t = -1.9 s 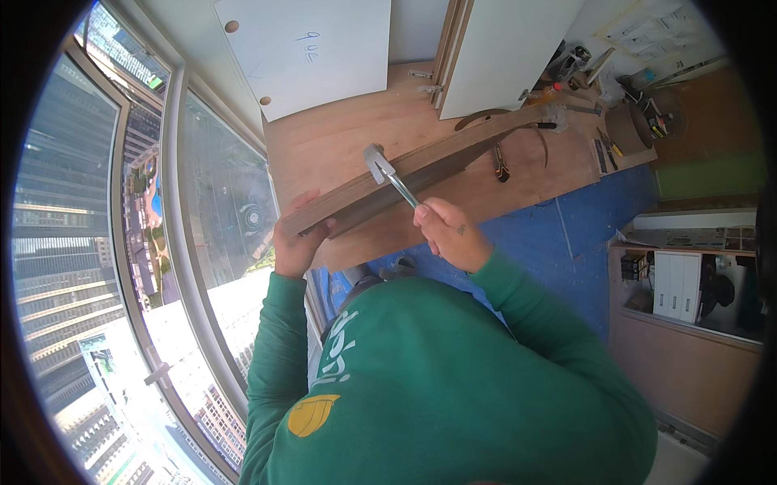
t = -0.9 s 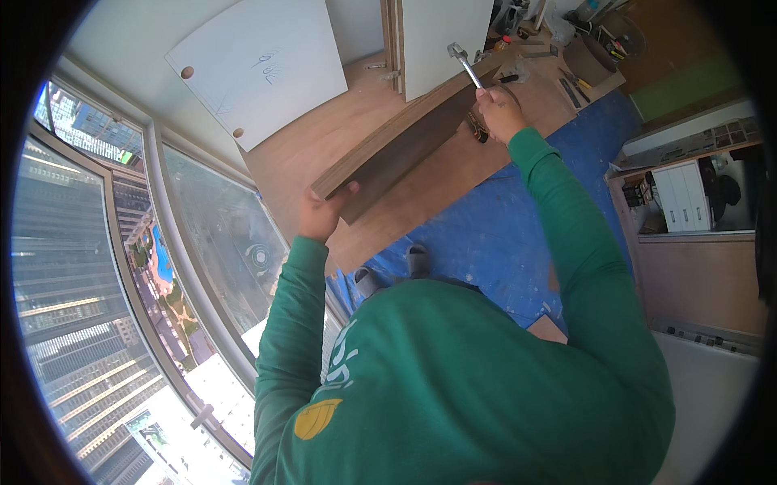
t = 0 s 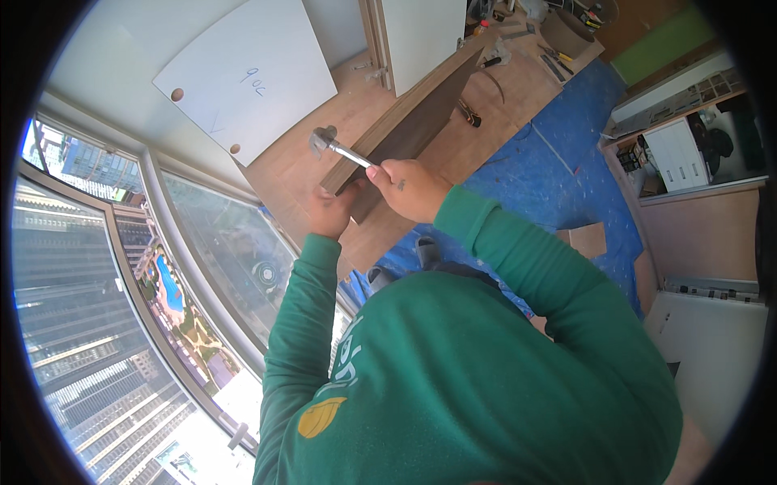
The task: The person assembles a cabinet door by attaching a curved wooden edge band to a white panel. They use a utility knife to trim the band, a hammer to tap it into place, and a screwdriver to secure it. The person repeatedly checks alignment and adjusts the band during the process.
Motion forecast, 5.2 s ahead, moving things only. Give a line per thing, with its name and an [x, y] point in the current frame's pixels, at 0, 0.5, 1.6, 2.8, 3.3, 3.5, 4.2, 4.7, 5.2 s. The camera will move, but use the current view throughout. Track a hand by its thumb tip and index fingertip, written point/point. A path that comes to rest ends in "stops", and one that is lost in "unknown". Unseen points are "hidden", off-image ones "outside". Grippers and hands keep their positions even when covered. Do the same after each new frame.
claw hammer with green grip: [351, 155] [411, 110] [454, 150] [456, 156] [456, 156] [456, 156] [454, 152] [467, 148] [509, 89]
brown and white door panel with edge band: [407, 131] [401, 135] [405, 113] [394, 117] [387, 118] [405, 112] [411, 111] [418, 100] [423, 106]
left hand: [359, 183]/[354, 171] [357, 182]/[350, 169] [344, 133]/[324, 120] [355, 143]/[324, 135] [353, 142]/[324, 131] [354, 143]/[326, 133] [358, 137]/[331, 133] [356, 114]/[340, 123] [370, 126]/[346, 130]
right hand: [371, 164]/[388, 185] [424, 131]/[428, 153] [441, 162]/[446, 166] [412, 120]/[426, 133] [415, 134]/[422, 142] [424, 155]/[429, 156] [435, 170]/[443, 179] [450, 163]/[450, 169] [488, 107]/[486, 118]

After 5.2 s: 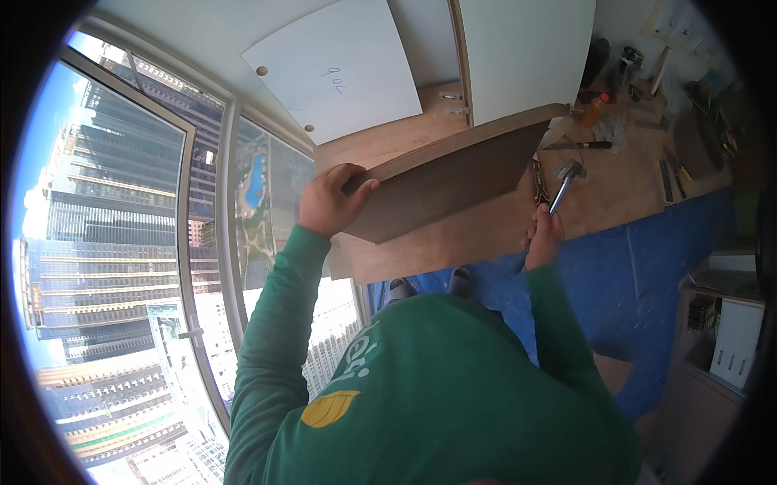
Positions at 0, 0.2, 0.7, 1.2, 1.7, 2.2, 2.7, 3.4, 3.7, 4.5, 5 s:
claw hammer with green grip: [557, 200] [553, 180] [408, 181] [342, 213] [293, 253] [315, 234] [314, 247] [344, 260] [361, 253] [409, 236] [381, 217]
brown and white door panel with edge band: [447, 179] [443, 188] [410, 196] [411, 206] [407, 215] [402, 207] [397, 205] [398, 205] [403, 201] [407, 203] [403, 211]
left hand: [375, 183]/[359, 175] [370, 203]/[353, 189] [347, 235]/[335, 212] [369, 239]/[377, 212] [371, 246]/[381, 220] [371, 244]/[377, 216] [370, 239]/[377, 210] [369, 237]/[375, 209] [370, 238]/[377, 209] [371, 234]/[379, 209] [370, 243]/[380, 213]
right hand: [542, 204]/[535, 215] [551, 187]/[538, 195] [453, 193]/[451, 217] [380, 225]/[390, 252] [325, 264]/[340, 283] [345, 248]/[357, 270] [325, 268]/[339, 275] [353, 281]/[374, 298] [372, 274]/[390, 294] [427, 254]/[433, 277] [405, 238]/[416, 253]

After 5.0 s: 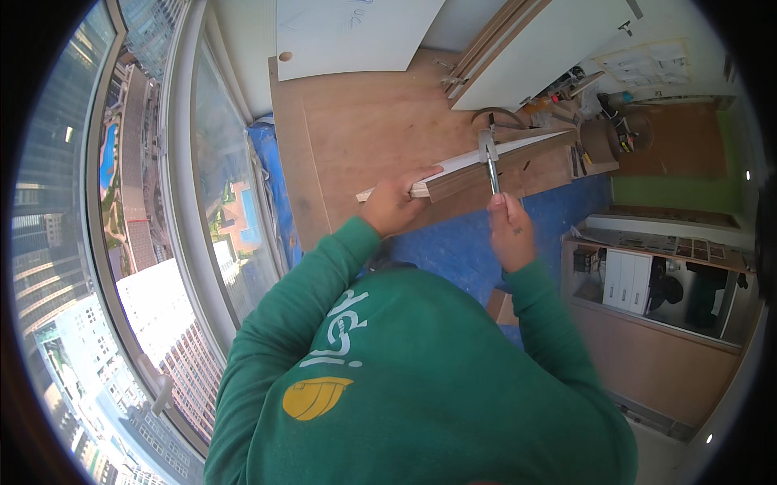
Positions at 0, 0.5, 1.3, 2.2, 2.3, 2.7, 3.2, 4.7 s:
claw hammer with green grip: [493, 175] [429, 214] [451, 234] [522, 186] [497, 202] [553, 167] [478, 199] [515, 160]
brown and white door panel with edge band: [474, 169] [470, 171] [463, 182] [466, 183] [465, 181] [469, 182] [479, 174] [473, 174]
left hand: [418, 200]/[436, 168] [428, 208]/[441, 178] [435, 230]/[447, 202] [429, 224]/[441, 194] [427, 224]/[440, 193] [427, 227]/[441, 197] [418, 216]/[433, 184] [421, 217]/[433, 183]
right hand: [493, 195]/[488, 209] [439, 231]/[439, 248] [459, 249]/[463, 263] [525, 202]/[523, 220] [510, 211]/[510, 229] [556, 178]/[553, 195] [487, 214]/[486, 233] [520, 175]/[522, 193]

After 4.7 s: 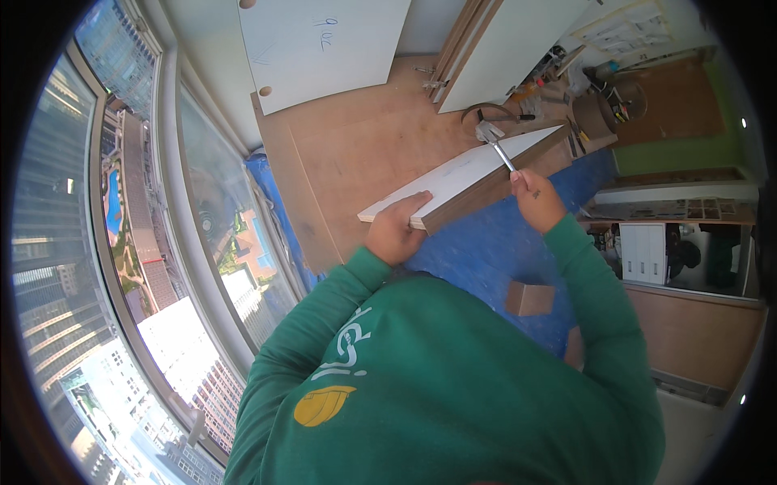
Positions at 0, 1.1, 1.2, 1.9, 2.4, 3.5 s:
claw hammer with green grip: [504, 158] [518, 145] [523, 143] [544, 138] [530, 154] [552, 153]
brown and white door panel with edge band: [464, 179] [517, 160] [517, 157] [486, 155] [472, 153] [454, 201]
left hand: [420, 229]/[427, 195] [480, 183]/[476, 148] [478, 183]/[471, 151] [450, 196]/[432, 163] [436, 190]/[424, 162] [384, 202]/[358, 210]
right hand: [511, 172]/[515, 189] [522, 159]/[523, 175] [525, 157]/[525, 172] [537, 146]/[535, 152] [526, 164]/[526, 163] [508, 148]/[495, 155]

